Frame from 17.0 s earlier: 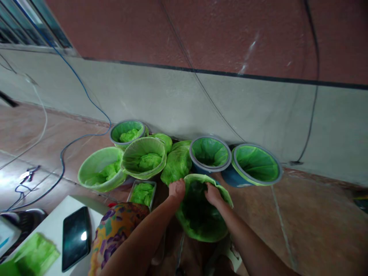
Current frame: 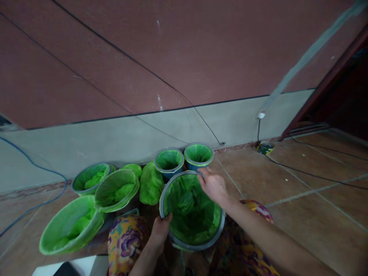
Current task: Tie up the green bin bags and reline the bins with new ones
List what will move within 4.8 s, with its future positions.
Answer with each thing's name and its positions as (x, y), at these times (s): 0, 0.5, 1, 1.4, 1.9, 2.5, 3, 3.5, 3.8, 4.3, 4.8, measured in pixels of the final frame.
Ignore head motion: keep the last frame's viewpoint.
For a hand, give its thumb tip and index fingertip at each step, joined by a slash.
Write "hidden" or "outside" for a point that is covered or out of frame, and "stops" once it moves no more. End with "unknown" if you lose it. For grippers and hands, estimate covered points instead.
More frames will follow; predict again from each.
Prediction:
blue bin with green liner: (192, 210) (182, 216) (183, 220) (186, 219) (191, 221) (193, 220) (195, 217) (188, 217) (189, 217) stops
left hand: (175, 212)/(175, 216) (164, 207)/(163, 210) (168, 204)/(166, 205) (172, 205)/(170, 205) unknown
right hand: (198, 178)/(197, 173) (197, 198)/(196, 196) (194, 202)/(194, 203) (194, 195)/(194, 199) (189, 196)/(187, 195) (187, 200)/(185, 199) (197, 190)/(196, 189) (189, 195)/(188, 195) (186, 198)/(185, 198) (186, 203)/(183, 198) (193, 193)/(193, 188)

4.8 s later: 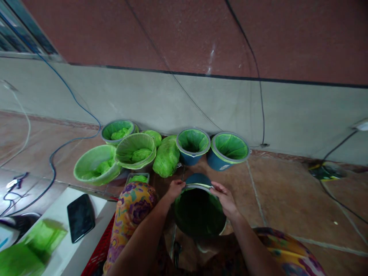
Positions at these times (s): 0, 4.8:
blue bin with green liner: (200, 209) (240, 183)
right hand: (211, 189)/(211, 183) (264, 198)/(263, 200)

